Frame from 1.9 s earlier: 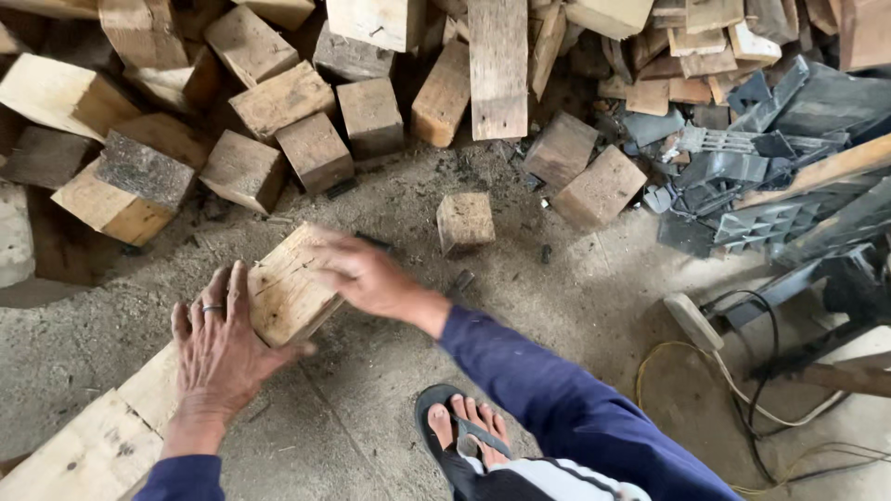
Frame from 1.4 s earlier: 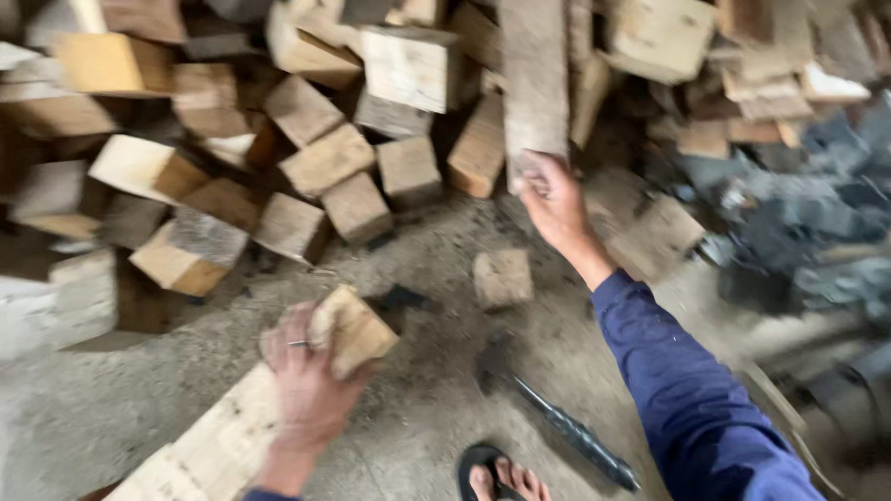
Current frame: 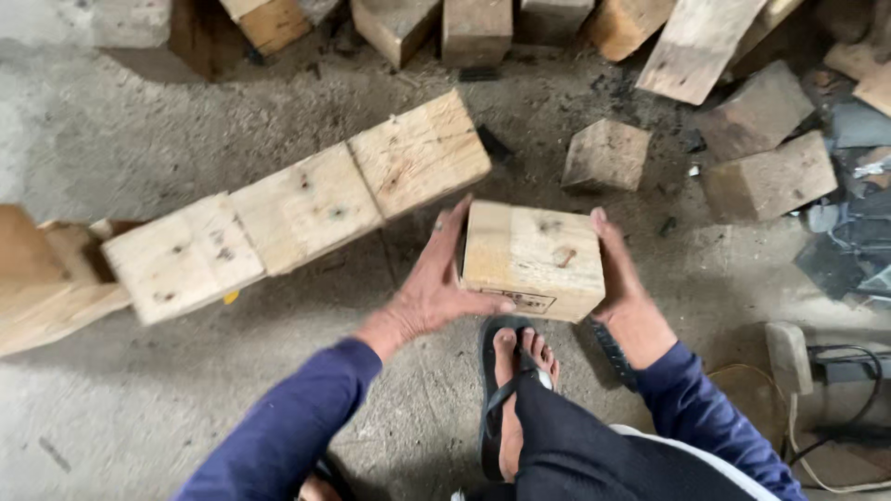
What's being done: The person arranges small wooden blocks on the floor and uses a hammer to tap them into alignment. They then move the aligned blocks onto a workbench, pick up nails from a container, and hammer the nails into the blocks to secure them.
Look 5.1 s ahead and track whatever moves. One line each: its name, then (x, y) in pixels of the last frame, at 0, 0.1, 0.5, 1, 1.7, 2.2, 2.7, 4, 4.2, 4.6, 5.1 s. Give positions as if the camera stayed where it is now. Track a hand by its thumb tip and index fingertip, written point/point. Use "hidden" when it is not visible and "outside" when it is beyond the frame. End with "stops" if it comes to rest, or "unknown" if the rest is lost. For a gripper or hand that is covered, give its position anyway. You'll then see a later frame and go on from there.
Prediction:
claw hammer with black grip: (613, 355) (613, 355) (576, 270) (766, 333) (580, 279) (588, 293) (592, 318) (613, 259) (837, 284) (609, 242) (620, 287)
pale stamped wooden block with knot: (533, 259) (530, 257) (493, 251) (514, 250) (528, 233) (514, 270) (523, 295) (504, 234) (505, 239) (501, 223) (506, 280)
left hand: (513, 306)/(474, 191) (514, 290)/(477, 218) (505, 288)/(451, 208) (523, 264)/(498, 196) (538, 274)/(508, 189) (529, 343)/(467, 266) (499, 337)/(465, 253) (504, 255)/(504, 181) (504, 262)/(500, 186) (499, 258)/(498, 183) (465, 251)/(479, 251)
right hand: (605, 214)/(557, 221) (612, 233)/(572, 235) (591, 335)/(617, 317) (638, 381)/(634, 368) (600, 338)/(588, 351) (611, 349)/(598, 342) (603, 379)/(593, 375) (616, 321)/(607, 331) (694, 332)/(667, 324) (598, 320)/(589, 339) (624, 350)/(609, 360)

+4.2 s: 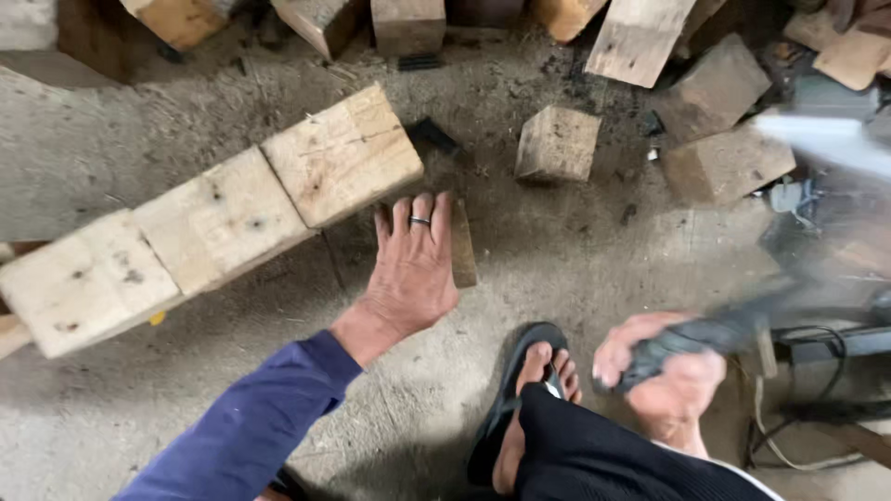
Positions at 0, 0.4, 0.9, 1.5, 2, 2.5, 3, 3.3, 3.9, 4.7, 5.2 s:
claw hammer with black grip: (773, 285) (557, 240) (580, 285) (525, 302) (663, 340) (686, 332) (539, 278) (510, 286) (522, 283) (488, 304) (502, 300)
pale stamped wooden block with knot: (443, 244) (437, 229) (455, 287) (436, 259) (440, 253) (438, 252) (406, 145) (42, 224) (73, 274) (74, 259) (74, 259)
left hand: (448, 267)/(436, 187) (441, 264)/(431, 184) (405, 257)/(430, 252) (488, 310)/(404, 219) (455, 306)/(417, 203) (451, 307)/(416, 202) (386, 268)/(286, 93) (13, 333)/outside (64, 382)/outside (99, 368)/(8, 262) (466, 303)/(511, 260)
right hand: (637, 336)/(612, 327) (552, 320)/(544, 340) (583, 347)/(571, 358) (541, 369)/(532, 363) (574, 386)/(569, 366) (594, 381)/(581, 360) (557, 340)/(570, 320) (530, 341)/(541, 313) (540, 343)/(554, 320) (507, 356)/(525, 340) (532, 336)/(551, 318)

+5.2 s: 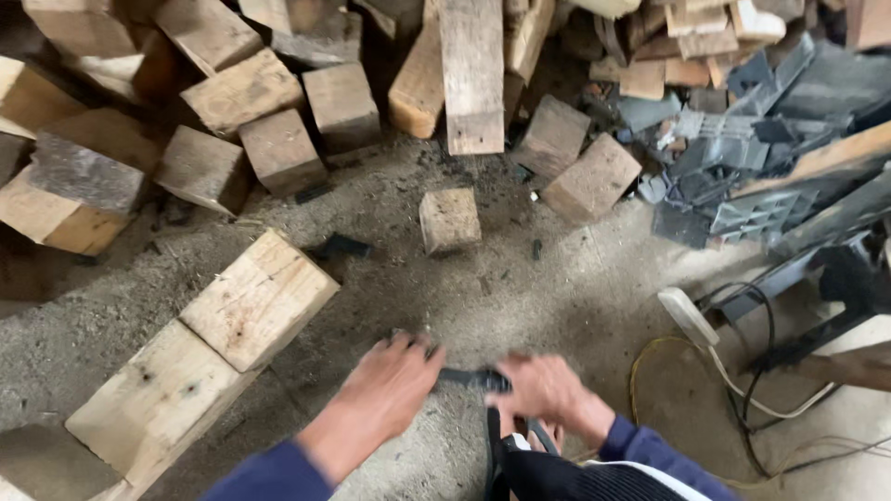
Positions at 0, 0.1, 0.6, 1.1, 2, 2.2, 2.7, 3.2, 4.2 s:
claw hammer with black grip: (457, 377) (473, 351) (474, 343) (474, 343) (474, 343) (474, 343) (523, 319) (470, 307) (486, 366)
pale stamped wooden block with nails: hidden hidden hidden (559, 33) (380, 363) (350, 395) (344, 376) (353, 378) (389, 425)
left hand: (412, 395)/(439, 341) (445, 387)/(455, 327) (448, 383)/(437, 334) (437, 356)/(426, 315) (415, 438)/(351, 364) (361, 467)/(324, 375) (385, 403)/(321, 344) (384, 399)/(330, 351) (374, 475)/(345, 376)
right hand: (495, 401)/(507, 376) (493, 374)/(503, 340) (545, 59)/(551, 53) (597, 58)/(557, 43) (482, 370)/(482, 359) (501, 369)/(496, 333) (555, 373)/(553, 367) (490, 349)/(505, 359) (519, 411)/(525, 415)

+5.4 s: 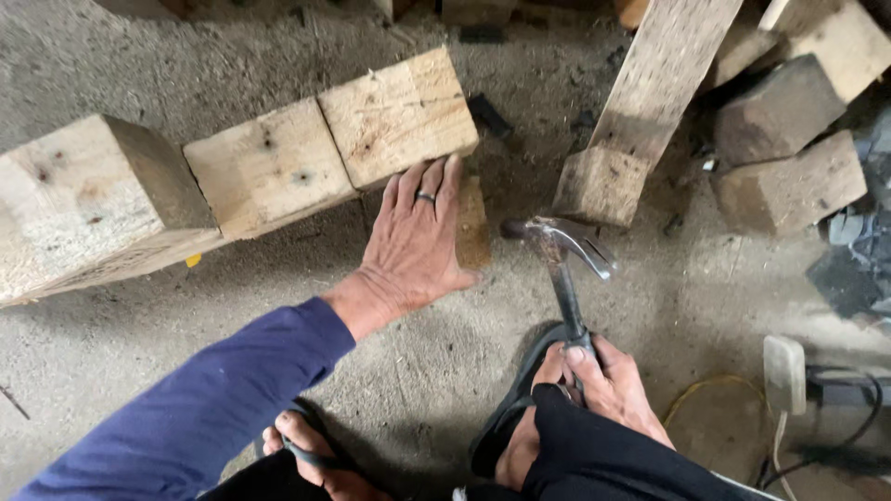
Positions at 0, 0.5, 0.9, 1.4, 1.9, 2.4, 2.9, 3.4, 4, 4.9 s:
claw hammer with black grip: (562, 285) (586, 247) hidden (646, 190) (560, 272) (539, 284) (575, 274) (613, 291) (562, 292) (539, 304)
pale stamped wooden block with nails: (454, 225) (450, 212) (453, 226) (455, 227) (479, 297) (477, 279) (445, 232) (449, 241) (453, 249) (448, 274)
left hand: (478, 279)/(450, 156) (476, 272)/(444, 169) (474, 281)/(443, 176) (468, 278)/(442, 172) (443, 257)/(463, 252) (501, 357)/(438, 254) (477, 293)/(437, 186) (462, 281)/(440, 179) (467, 270)/(441, 181) (470, 352)/(399, 277)
right hand: (576, 353)/(567, 357) (603, 311)/(609, 337) (649, 328)/(631, 338) (616, 299)/(597, 312) (586, 365)/(583, 350) (543, 344)/(544, 346) (555, 346)/(558, 348) (586, 352)/(587, 336) (574, 327)/(575, 334) (570, 353)/(575, 345)

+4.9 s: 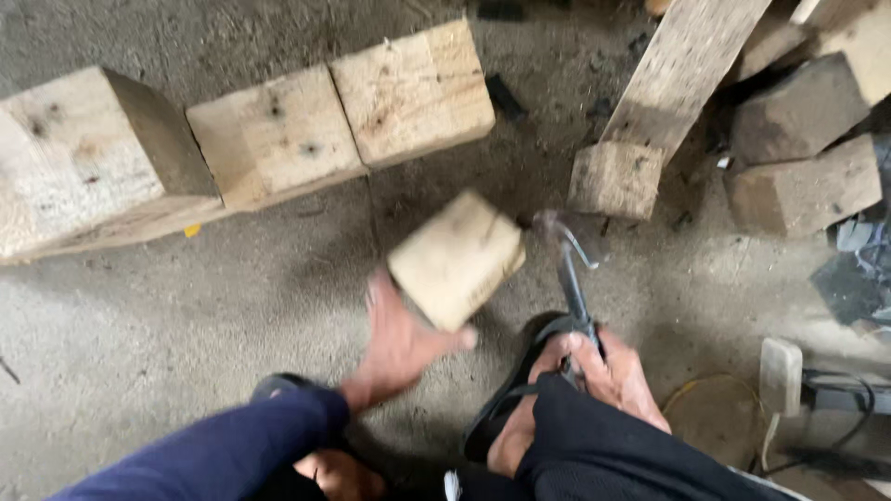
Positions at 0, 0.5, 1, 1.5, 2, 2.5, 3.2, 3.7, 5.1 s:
claw hammer with black grip: (572, 285) (610, 329) (596, 300) (583, 313) (587, 286) (586, 275) (590, 269) (539, 277) (523, 305)
pale stamped wooden block with nails: (457, 260) (502, 303) (509, 310) (496, 318) (472, 259) (479, 246) (459, 248) (444, 245) (267, 138)
left hand: (476, 341)/(407, 262) (440, 337)/(502, 237) (469, 316)/(499, 232) (427, 330)/(504, 256) (451, 305)/(464, 206) (475, 267)/(473, 192) (465, 287)/(448, 201) (447, 314)/(443, 182) (294, 217)/(228, 21)
right hand: (577, 347)/(582, 338) (595, 367)/(592, 375) (598, 355)/(597, 357) (586, 364)/(585, 360) (587, 348)/(578, 357) (614, 342)/(627, 330) (608, 354)/(593, 366) (553, 338)/(560, 337) (531, 356)/(549, 340)

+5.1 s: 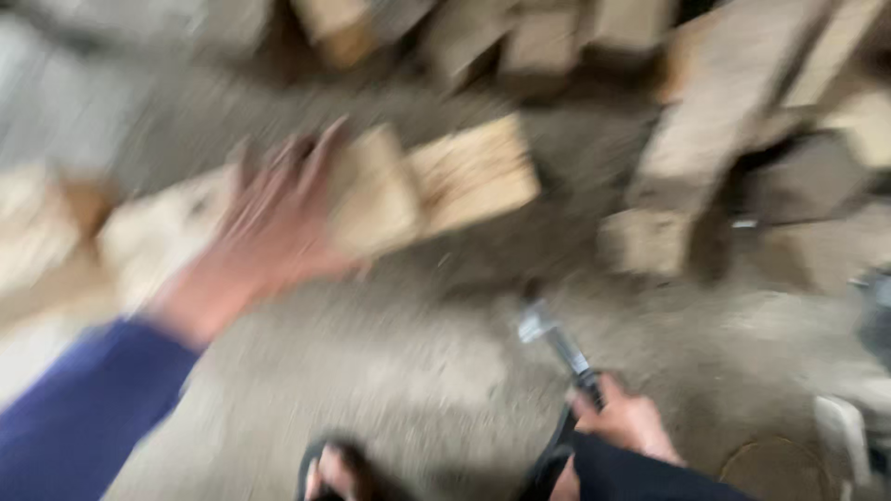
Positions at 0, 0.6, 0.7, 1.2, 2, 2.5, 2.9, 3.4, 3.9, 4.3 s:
claw hammer with black grip: (564, 351) (549, 386) (527, 353) stops
pale wooden block with rounded corners: hidden outside outside outside outside outside (524, 152) (482, 147) stops
left hand: (376, 260)/(347, 110) (575, 371)/(598, 323) (580, 375)/(604, 318) (542, 366)/(559, 329) (569, 323)/(587, 282) (596, 257)/(622, 210) (391, 251)/(357, 101) (400, 245)/(352, 89) (245, 301)/(157, 149) (320, 288)/(276, 139)
right hand: (575, 400)/(591, 386) (578, 369)/(588, 359) (663, 328)/(664, 324) (837, 115)/outside outside outside (570, 211)/(517, 106) (527, 206)/(452, 117) (532, 211)/(546, 94) (517, 204)/(520, 76)

